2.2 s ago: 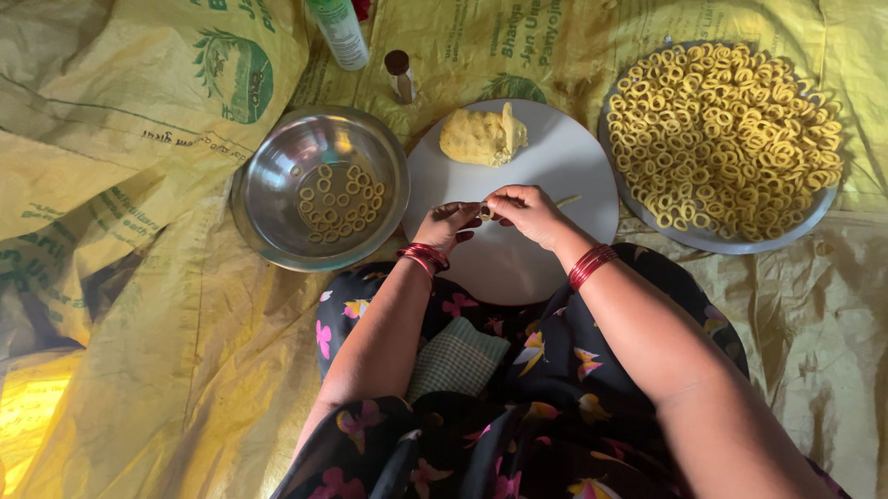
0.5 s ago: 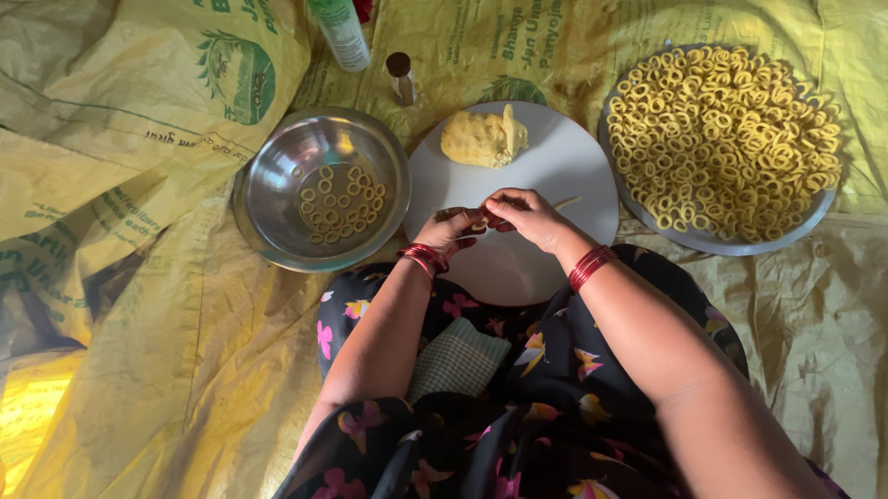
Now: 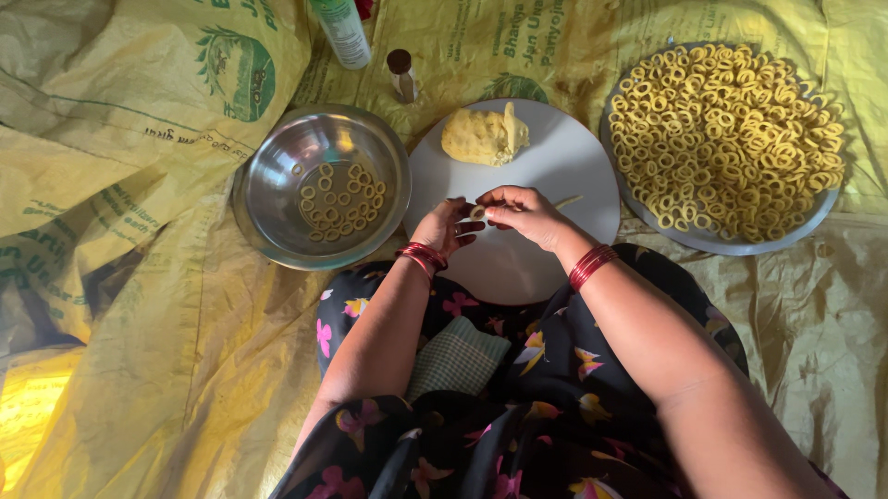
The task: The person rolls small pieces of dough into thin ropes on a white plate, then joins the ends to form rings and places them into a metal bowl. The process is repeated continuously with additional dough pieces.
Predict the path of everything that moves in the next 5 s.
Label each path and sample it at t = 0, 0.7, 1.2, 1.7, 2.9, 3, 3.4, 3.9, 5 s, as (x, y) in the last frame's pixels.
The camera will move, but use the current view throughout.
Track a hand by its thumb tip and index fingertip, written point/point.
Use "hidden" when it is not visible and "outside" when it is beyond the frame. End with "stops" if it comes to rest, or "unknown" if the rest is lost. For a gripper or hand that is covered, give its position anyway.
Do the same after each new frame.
small dough ring: (477, 212) (485, 210) (484, 217) (487, 210) (485, 213) (484, 214) (481, 217) (484, 211) (348, 198)
left hand: (460, 197)/(471, 203) (475, 207)/(478, 208) (473, 201)/(479, 209) (478, 208)/(480, 208) (470, 204)/(479, 207) (472, 207)/(480, 209) (469, 200)/(479, 205) (474, 206)/(481, 209) (366, 189)/(357, 186)
right hand: (489, 210)/(481, 205) (489, 210)/(486, 203) (492, 205)/(487, 208) (492, 203)/(490, 202) (494, 194)/(489, 204) (490, 199)/(487, 206) (491, 201)/(485, 207) (493, 203)/(484, 203) (516, 189)/(505, 183)

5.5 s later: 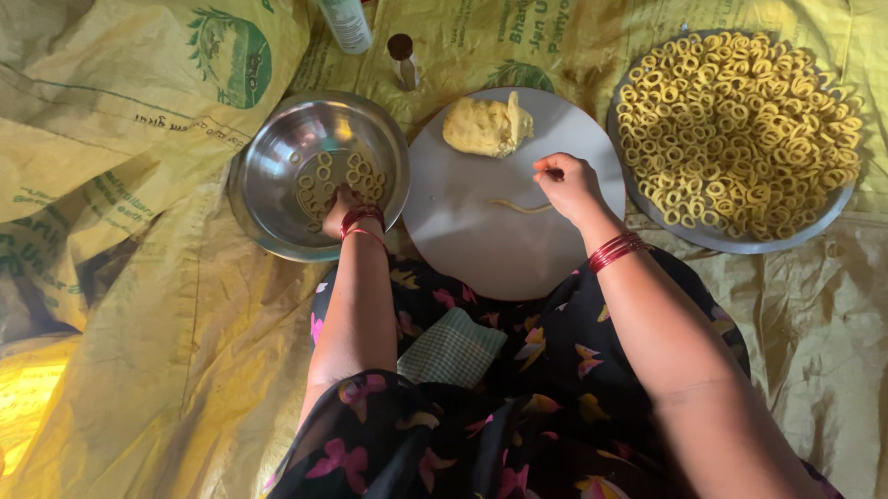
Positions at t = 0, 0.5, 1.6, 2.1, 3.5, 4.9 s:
thin dough rope: (524, 209) (547, 200) (535, 187) (535, 195) (530, 216) (527, 198)
left hand: (343, 186)/(351, 192) (385, 161)/(376, 177) (429, 176)/(426, 173) (429, 178)/(426, 177) (434, 181)/(430, 180) (413, 174)/(424, 178)
right hand: (540, 175)/(537, 168) (513, 210)/(499, 197) (521, 222)/(515, 177) (518, 236)/(510, 192) (498, 276)/(490, 230) (504, 254)/(479, 203)

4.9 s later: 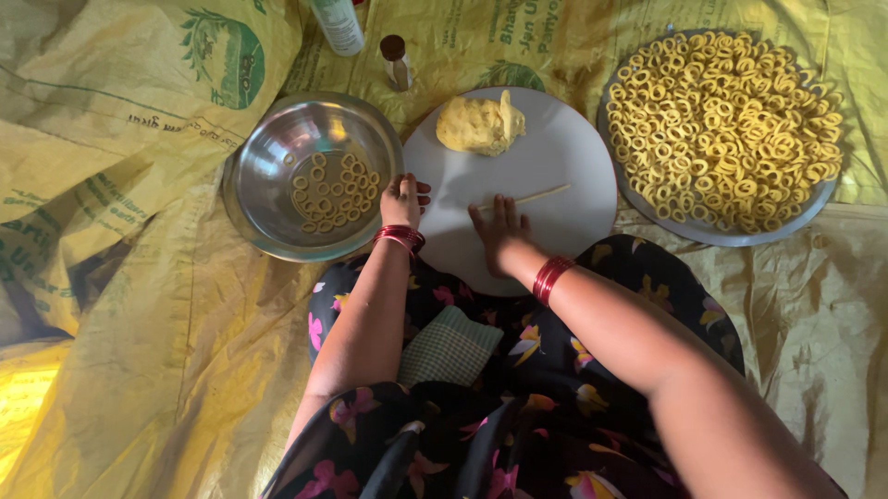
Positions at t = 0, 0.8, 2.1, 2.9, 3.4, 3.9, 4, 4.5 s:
left hand: (407, 174)/(419, 178) (440, 186)/(435, 185) (413, 167)/(425, 185) (444, 194)/(434, 192) stops
right hand: (499, 254)/(474, 203) (492, 268)/(471, 219) (505, 234)/(485, 179) (514, 234)/(495, 178) (519, 241)/(506, 189) (521, 249)/(509, 194) (530, 250)/(519, 195) (529, 225)/(526, 172)

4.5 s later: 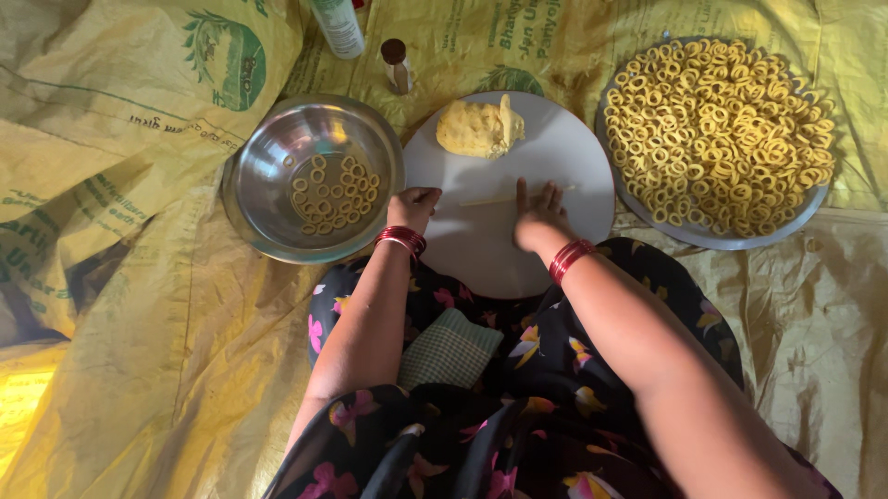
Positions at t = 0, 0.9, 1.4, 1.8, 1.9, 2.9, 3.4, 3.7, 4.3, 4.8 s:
thin dough rope: (518, 197) (521, 201) (523, 204) (524, 196) (525, 210) (514, 211) (492, 212) (483, 210) (469, 209) (473, 199)
left hand: (438, 192)/(435, 193) (427, 183)/(429, 197) (434, 193)/(436, 193) (440, 205)/(438, 199) (441, 209)/(436, 203) (442, 201)/(433, 205) (473, 218)/(474, 202) (475, 222)/(470, 218) (446, 186)/(454, 187) (451, 190)/(460, 196)
right hand: (527, 228)/(525, 175) (535, 230)/(537, 178) (537, 231)/(542, 180) (539, 225)/(549, 169) (541, 241)/(549, 184) (532, 210)/(520, 193) (493, 217)/(494, 210) (487, 212)/(484, 205) (474, 221)/(474, 211) (480, 198)/(477, 191)

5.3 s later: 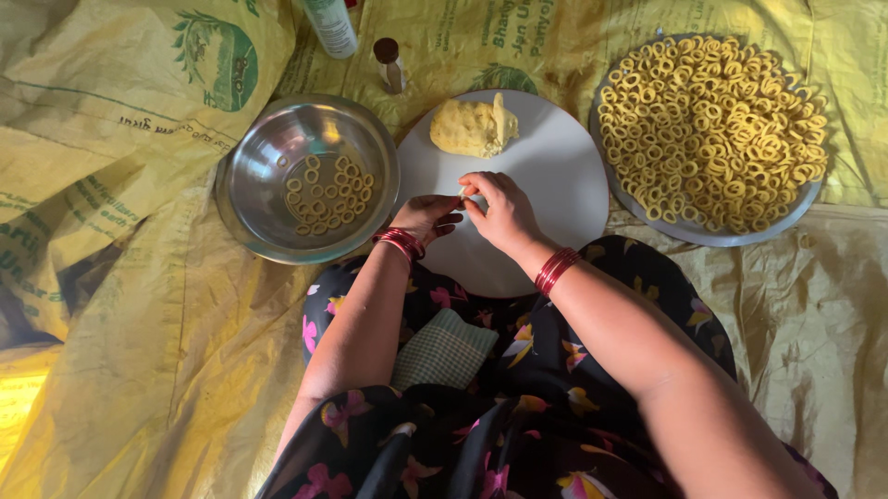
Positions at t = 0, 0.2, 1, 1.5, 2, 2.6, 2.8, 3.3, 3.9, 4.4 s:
thin dough rope: (472, 198) (472, 199) (475, 202) (477, 187) (478, 186) (478, 204) (479, 210) (484, 216) (492, 203) (492, 204)
small dough ring: hidden hidden hidden (462, 209) (467, 213) (467, 212) (451, 191) (336, 164) hidden hidden
left hand: (454, 199)/(458, 200) (456, 200)/(460, 204) (464, 212)/(467, 215) (457, 204)/(465, 206) (460, 208)/(467, 209) (460, 206)/(465, 208) (439, 185)/(448, 187) (336, 169)/(331, 164) (444, 193)/(447, 183) (440, 185)/(454, 195)
right hand: (468, 199)/(463, 182) (467, 203)/(461, 185) (474, 206)/(459, 196) (470, 211)/(465, 203) (470, 206)/(466, 203) (477, 202)/(467, 197) (482, 200)/(473, 196) (483, 200)/(474, 197) (510, 197)/(503, 186) (497, 193)/(498, 185)

